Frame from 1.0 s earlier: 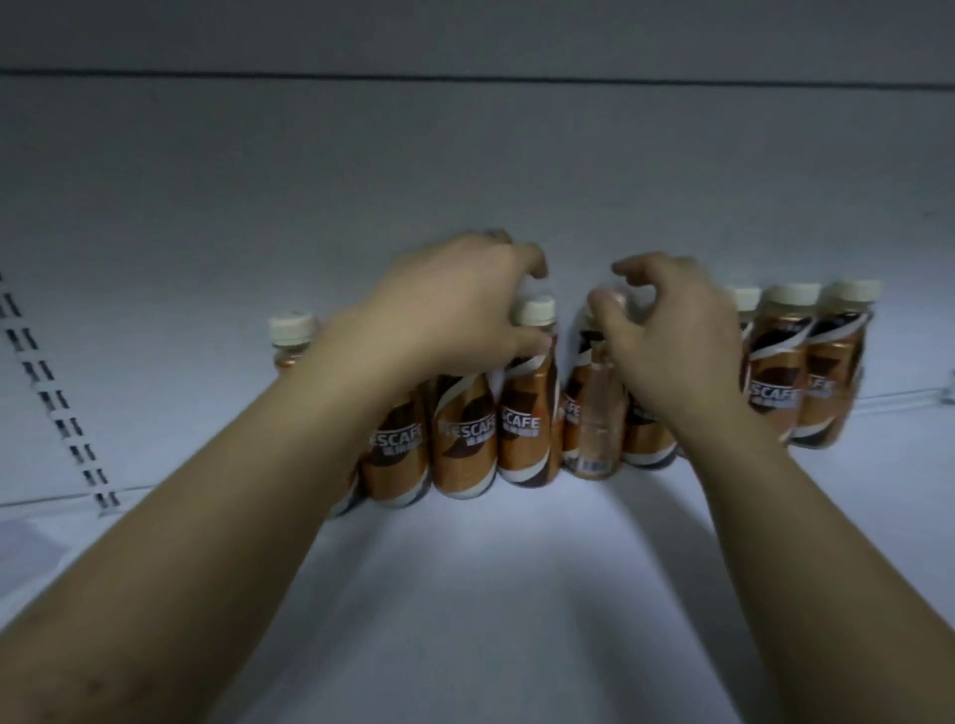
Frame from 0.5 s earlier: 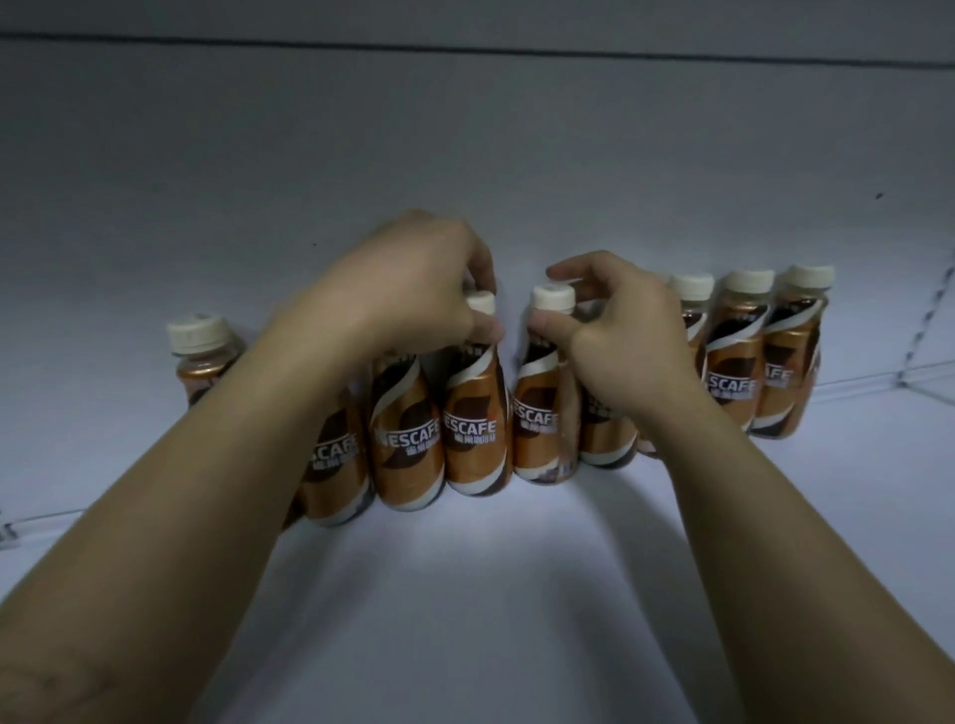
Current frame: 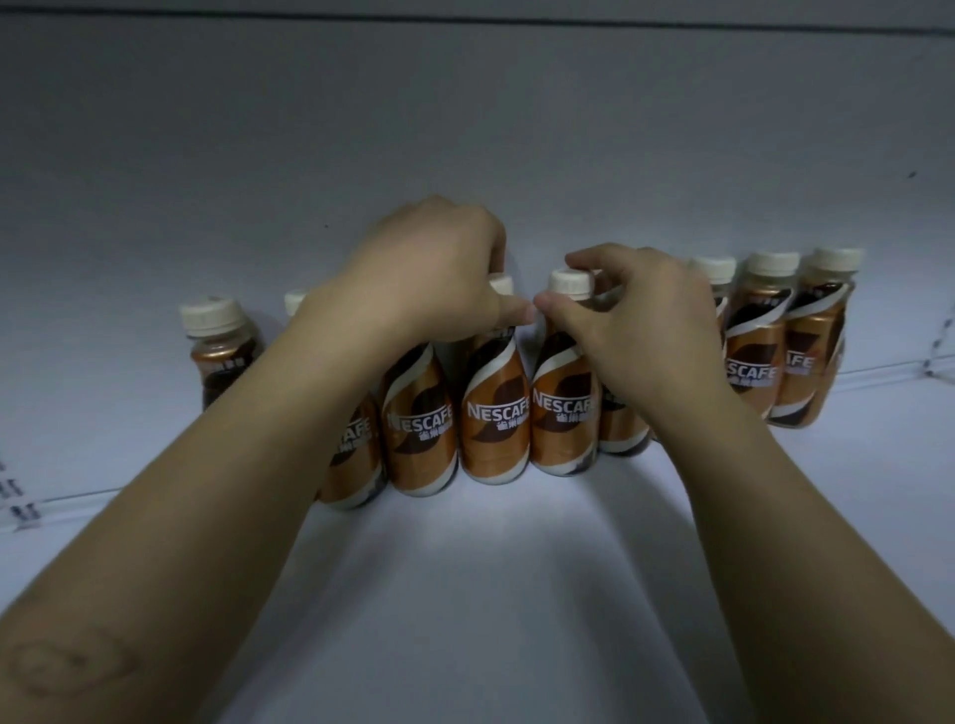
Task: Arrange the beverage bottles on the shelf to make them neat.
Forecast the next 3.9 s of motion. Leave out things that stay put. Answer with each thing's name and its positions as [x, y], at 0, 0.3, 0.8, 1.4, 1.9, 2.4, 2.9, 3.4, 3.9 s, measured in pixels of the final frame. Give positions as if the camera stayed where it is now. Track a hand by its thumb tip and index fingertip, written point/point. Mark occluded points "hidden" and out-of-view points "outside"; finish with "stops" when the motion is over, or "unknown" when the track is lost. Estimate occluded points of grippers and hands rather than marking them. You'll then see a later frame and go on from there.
brown Nescafe coffee bottle: [494, 391] [495, 391] [492, 389] [506, 429] stops
brown Nescafe coffee bottle: [621, 413] [621, 413] [621, 413] [636, 365] [634, 369] stops
brown Nescafe coffee bottle: [715, 316] [715, 316] [715, 316] [715, 316] [714, 353] [719, 355] [712, 360] stops
left hand: [545, 313]/[494, 278] [529, 324]/[501, 279] [525, 327]/[496, 273] [677, 290]/[669, 219] [695, 307]/[667, 263] [678, 299]/[653, 260] [675, 318]/[652, 271] [677, 319]/[650, 271] [687, 318]/[642, 273]
right hand: [538, 285]/[570, 246] [543, 275]/[572, 244] [548, 275]/[568, 246] [723, 223]/[734, 199] [679, 288]/[726, 240] [697, 292]/[725, 243] [674, 316]/[713, 281] [686, 322]/[718, 274] [684, 315]/[722, 271]

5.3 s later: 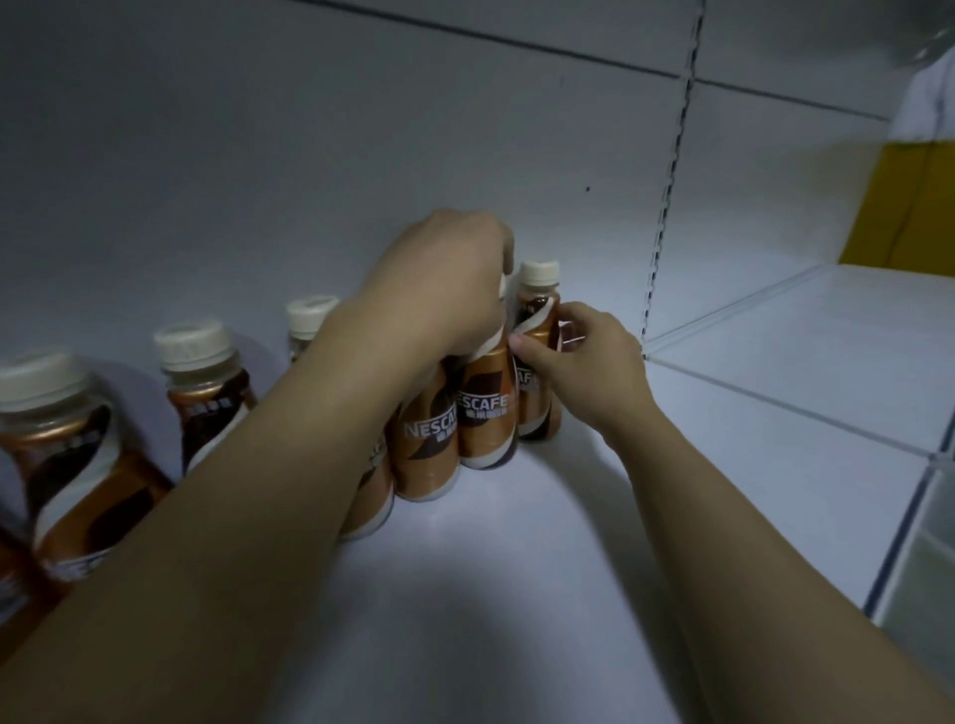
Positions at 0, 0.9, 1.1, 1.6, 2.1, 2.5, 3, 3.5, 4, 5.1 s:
brown Nescafe coffee bottle: [485, 385] [488, 388] [488, 392] [488, 391] [491, 389] [453, 443] stops
brown Nescafe coffee bottle: [537, 355] [534, 357] [534, 359] [534, 355] [558, 349] hidden hidden hidden hidden hidden
left hand: [498, 303]/[510, 263] [520, 331]/[482, 275] [506, 321]/[482, 264] [493, 304]/[473, 249] [494, 320]/[480, 265] [374, 324]/[357, 234] [83, 500]/[25, 303] [118, 507]/[61, 366] [127, 542]/[46, 315] [276, 465]/[210, 263]
right hand: [511, 332]/[534, 312] [544, 353]/[541, 336] [551, 356]/[539, 337] [528, 357]/[540, 336] [522, 363]/[555, 321] [483, 369]/[531, 288] [282, 476]/[358, 363] [242, 498]/[287, 443] [178, 534]/[279, 449] [287, 456]/[364, 230]

